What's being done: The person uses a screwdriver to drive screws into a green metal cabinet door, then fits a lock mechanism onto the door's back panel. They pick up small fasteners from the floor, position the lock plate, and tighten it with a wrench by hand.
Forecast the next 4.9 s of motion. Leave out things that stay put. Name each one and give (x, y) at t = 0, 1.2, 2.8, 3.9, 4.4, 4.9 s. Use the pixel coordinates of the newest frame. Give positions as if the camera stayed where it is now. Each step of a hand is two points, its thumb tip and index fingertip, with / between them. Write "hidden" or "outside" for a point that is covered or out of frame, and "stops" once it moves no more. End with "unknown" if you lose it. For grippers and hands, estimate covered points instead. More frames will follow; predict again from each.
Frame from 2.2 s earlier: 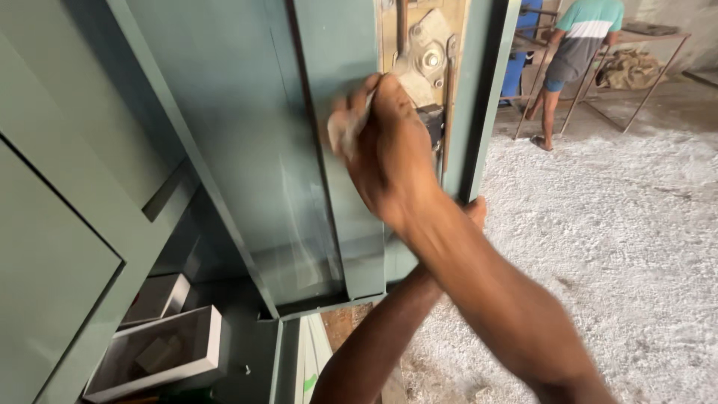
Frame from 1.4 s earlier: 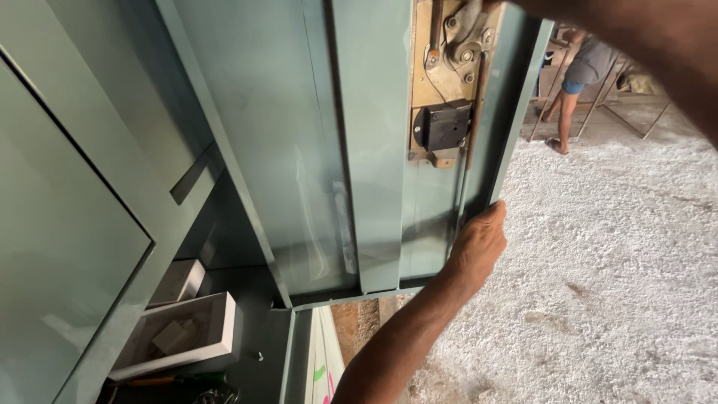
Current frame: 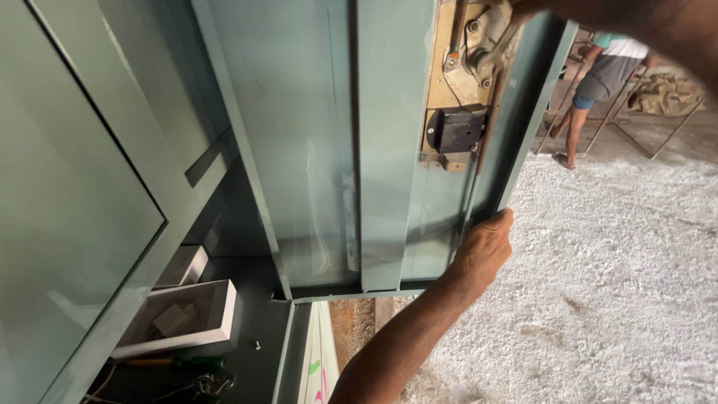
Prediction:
steel wrench: (505, 36) (435, 53) (531, 40) hidden (495, 34) (469, 119)
left hand: (491, 238)/(475, 232) (498, 239)/(487, 232) (504, 236)/(483, 228) (496, 258)/(476, 248) (488, 257)/(473, 253) (489, 259)/(483, 250)
right hand: (528, 11)/outside (458, 38)/(424, 38) (555, 39)/(558, 11) unknown

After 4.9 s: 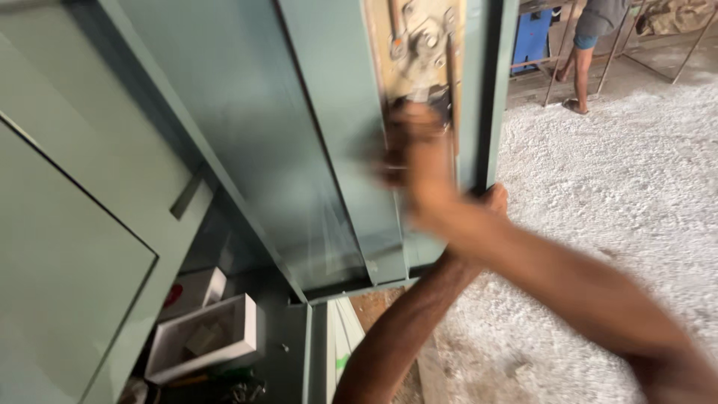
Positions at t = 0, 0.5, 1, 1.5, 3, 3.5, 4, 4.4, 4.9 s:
steel wrench: (418, 99) (480, 89) outside (473, 3) outside (483, 15) (485, 35) (487, 52) (466, 73)
left hand: (489, 227)/(481, 220) (493, 214)/(495, 206) (539, 168)/(491, 143) (554, 174)/(493, 158) (579, 198)/(506, 179) (579, 204)/(510, 180) (575, 201)/(507, 190) (567, 189)/(502, 174) (560, 184)/(522, 184)
right hand: (407, 83)/(397, 109) (480, 109)/(463, 122) outside outside outside unknown

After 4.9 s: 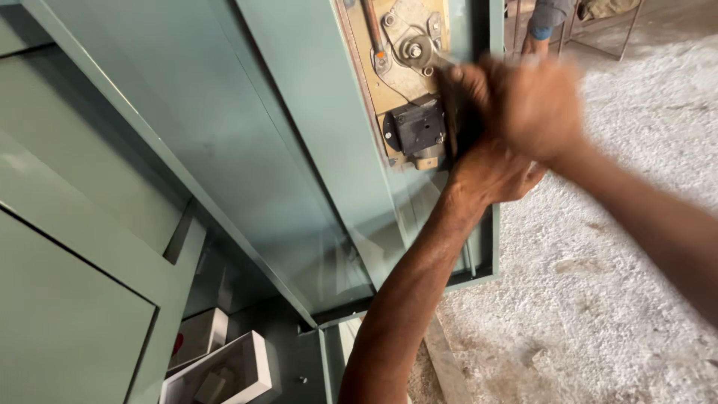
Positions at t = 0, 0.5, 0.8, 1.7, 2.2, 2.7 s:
steel wrench: (451, 67) (411, 88) (393, 91) (462, 14) (463, 40) (442, 73)
left hand: (557, 164)/(519, 171) (529, 147)/(506, 146) (564, 174)/(495, 162) (569, 177)/(499, 169) (561, 176)/(495, 174) (542, 154)/(530, 127)
right hand: (460, 76)/(482, 82) (410, 86)/(383, 121) (412, 108)/(381, 127) (473, 10)/outside (482, 55)/(512, 36) (461, 74)/(472, 126)

